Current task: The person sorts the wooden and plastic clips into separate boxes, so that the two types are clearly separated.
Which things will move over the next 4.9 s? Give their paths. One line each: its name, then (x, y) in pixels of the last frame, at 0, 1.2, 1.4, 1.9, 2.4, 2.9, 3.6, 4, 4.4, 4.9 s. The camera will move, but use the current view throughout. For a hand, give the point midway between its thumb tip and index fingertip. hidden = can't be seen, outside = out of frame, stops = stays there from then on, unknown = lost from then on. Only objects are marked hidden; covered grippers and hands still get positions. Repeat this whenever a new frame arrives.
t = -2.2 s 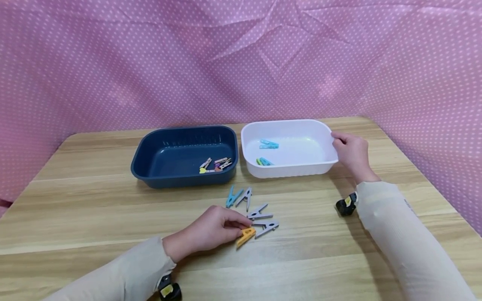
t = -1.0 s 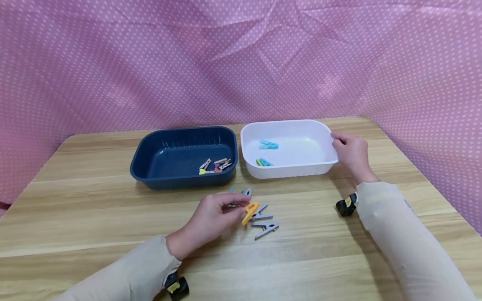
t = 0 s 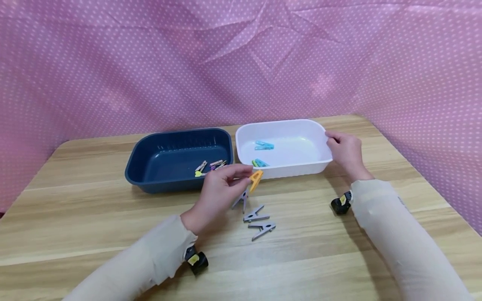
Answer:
orange plastic clip: (256, 179) (257, 155) (258, 153) (260, 157) (262, 164) stops
left hand: (249, 174) (250, 150) (251, 147) (254, 138) (250, 141) (240, 151) (230, 187) (229, 197) (230, 200) (228, 204)

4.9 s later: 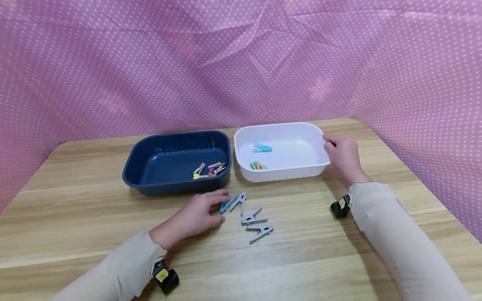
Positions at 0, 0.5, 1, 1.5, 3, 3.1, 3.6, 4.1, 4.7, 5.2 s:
light blue plastic clip: (227, 204) (228, 209) (230, 211) (232, 208) (243, 187) (244, 186) (246, 174) (252, 165) (251, 152) (254, 147)
grey plastic clip: (240, 201) (240, 201) (248, 207) (251, 212) stops
left hand: (226, 207) (226, 211) (226, 213) (224, 209) (235, 191) (235, 189) (236, 180) (243, 172) (245, 157) (248, 150)

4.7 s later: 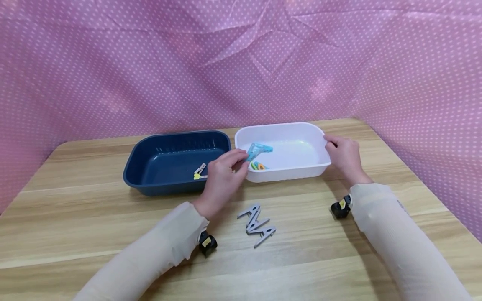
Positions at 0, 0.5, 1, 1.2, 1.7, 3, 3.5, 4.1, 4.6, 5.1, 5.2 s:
left hand: (246, 158) (249, 151) (250, 148) (249, 148) (242, 156) (244, 203) (244, 209) stops

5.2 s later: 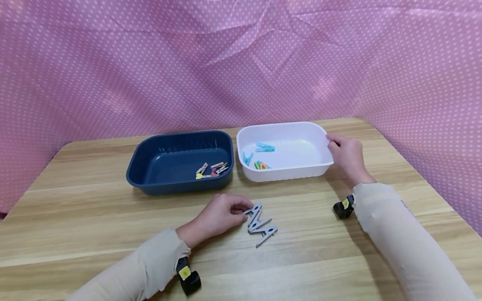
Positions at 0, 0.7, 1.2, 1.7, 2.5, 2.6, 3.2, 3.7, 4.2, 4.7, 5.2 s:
grey plastic clip: (255, 211) (255, 214) (253, 212) (253, 209) (251, 201) (252, 200) (254, 191) (257, 186) (254, 176) (257, 166) (257, 157)
left hand: (248, 211) (248, 211) (247, 208) (246, 205) (244, 198) (244, 196) (245, 189) (249, 183) (246, 174) (250, 166) (249, 156)

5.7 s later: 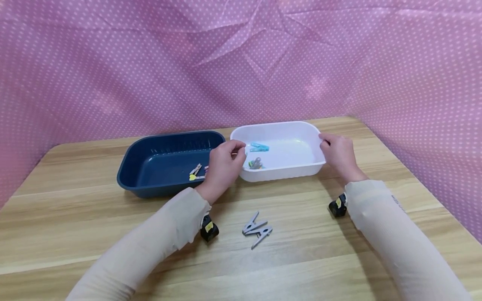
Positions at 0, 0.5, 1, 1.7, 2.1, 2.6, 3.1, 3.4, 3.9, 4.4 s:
grey plastic clip: (252, 225) (252, 225) (252, 225) (252, 225) (252, 225) (252, 225) (254, 225) (253, 224) (252, 217) (252, 204)
left hand: (243, 148) (245, 158) (250, 173) (252, 203) (251, 217) (254, 223) (254, 224) (254, 223) (252, 215) (251, 201)

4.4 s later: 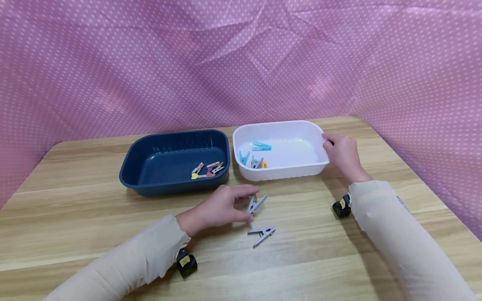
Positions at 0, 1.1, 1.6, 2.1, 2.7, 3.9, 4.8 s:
grey plastic clip: (255, 205) (266, 195) (265, 185) (263, 175) (263, 164) hidden hidden
left hand: (254, 202) (263, 197) (262, 188) (261, 175) (261, 163) (262, 167) (277, 208)

